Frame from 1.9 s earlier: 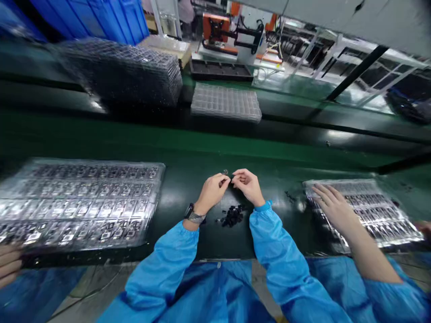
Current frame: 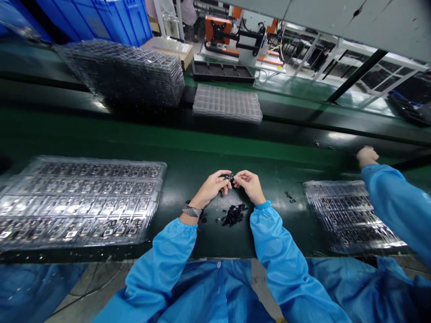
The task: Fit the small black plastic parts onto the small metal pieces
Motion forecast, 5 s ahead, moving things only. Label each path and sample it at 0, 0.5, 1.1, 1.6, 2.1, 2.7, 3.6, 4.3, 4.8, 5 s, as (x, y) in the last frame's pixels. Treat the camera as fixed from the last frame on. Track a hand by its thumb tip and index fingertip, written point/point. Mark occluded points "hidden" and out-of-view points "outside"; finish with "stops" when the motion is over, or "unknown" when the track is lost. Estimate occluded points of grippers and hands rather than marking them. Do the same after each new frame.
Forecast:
small metal piece: (230, 178) (230, 178) (230, 181) (230, 178) (233, 177) (234, 179) (83, 240) hidden hidden hidden
left hand: (231, 181)/(232, 174) (231, 181)/(233, 174) (234, 183)/(236, 176) (233, 181)/(233, 173) (234, 181)/(236, 173) (235, 185)/(237, 173) (85, 232)/(73, 235) (91, 229)/(94, 232) (89, 231)/(92, 231) (110, 225)/(113, 221)

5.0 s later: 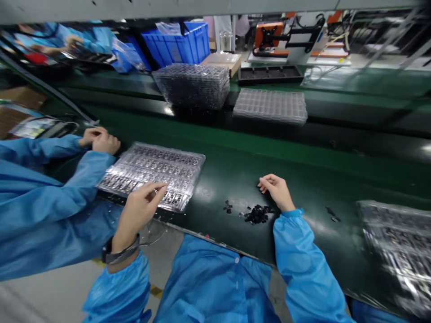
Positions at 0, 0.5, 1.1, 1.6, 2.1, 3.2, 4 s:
small black plastic part: hidden hidden (257, 191) (261, 182) (257, 175) stops
left hand: (166, 191)/(168, 189) (257, 160)/(256, 164) (246, 200)/(248, 201) (252, 195)/(252, 198) (256, 176)/(255, 174) (258, 179)/(259, 178) (257, 179)/(258, 177)
right hand: (260, 179)/(262, 183) (248, 210)/(248, 204) (256, 192)/(256, 193) (260, 180)/(262, 183) (257, 177)/(258, 177) (259, 180)/(258, 180) (260, 181)/(260, 181)

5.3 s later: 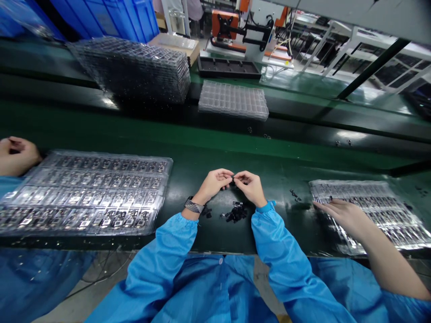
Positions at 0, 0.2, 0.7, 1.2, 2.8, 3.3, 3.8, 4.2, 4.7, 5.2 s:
small metal piece: hidden hidden hidden hidden hidden hidden hidden (222, 164) (216, 162) (230, 177)
left hand: (234, 180)/(233, 176) (235, 180)/(233, 176) (235, 181)/(233, 178) (235, 181)/(232, 182) (251, 133)/(241, 128) unknown
right hand: (234, 180)/(234, 179) (234, 180)/(234, 179) (233, 180)/(235, 179) (233, 181)/(236, 180) (226, 183)/(231, 180) (228, 181)/(233, 179) (237, 171)/(238, 172) (237, 172)/(238, 173) (235, 173)/(238, 174) (235, 175)/(236, 175)

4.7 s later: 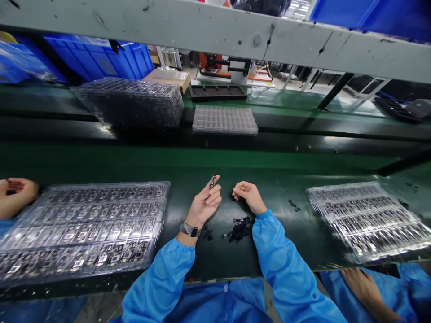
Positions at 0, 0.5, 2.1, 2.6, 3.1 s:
small metal piece: (213, 181) (228, 194) (231, 193) (232, 190) (232, 193)
left hand: (216, 190)/(218, 177) (228, 194)/(229, 188) unknown

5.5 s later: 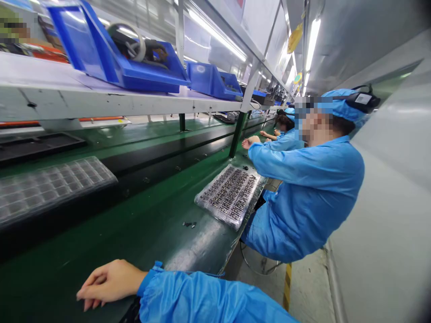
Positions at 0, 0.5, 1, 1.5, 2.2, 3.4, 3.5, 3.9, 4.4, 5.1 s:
right hand: (55, 314)/(81, 300) (62, 309)/(82, 301) (76, 310)/(83, 298) outside (119, 320)/(119, 322) outside outside outside outside/(87, 317) outside/(83, 318)

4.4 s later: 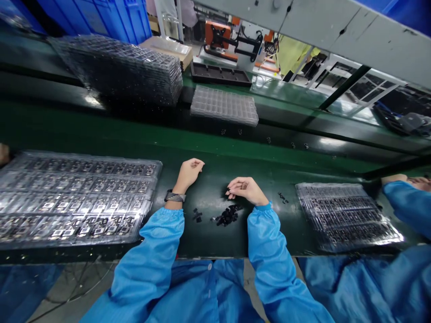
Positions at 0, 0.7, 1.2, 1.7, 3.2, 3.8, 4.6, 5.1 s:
small black plastic part: (227, 193) (229, 189) (230, 182) (228, 181) (227, 187) stops
right hand: (230, 190)/(229, 188) (231, 191)/(229, 188) (235, 185)/(231, 182) (229, 181)/(229, 179) (229, 188)/(228, 185) (227, 190)/(228, 189) (222, 190)/(225, 189) (224, 188)/(226, 187)

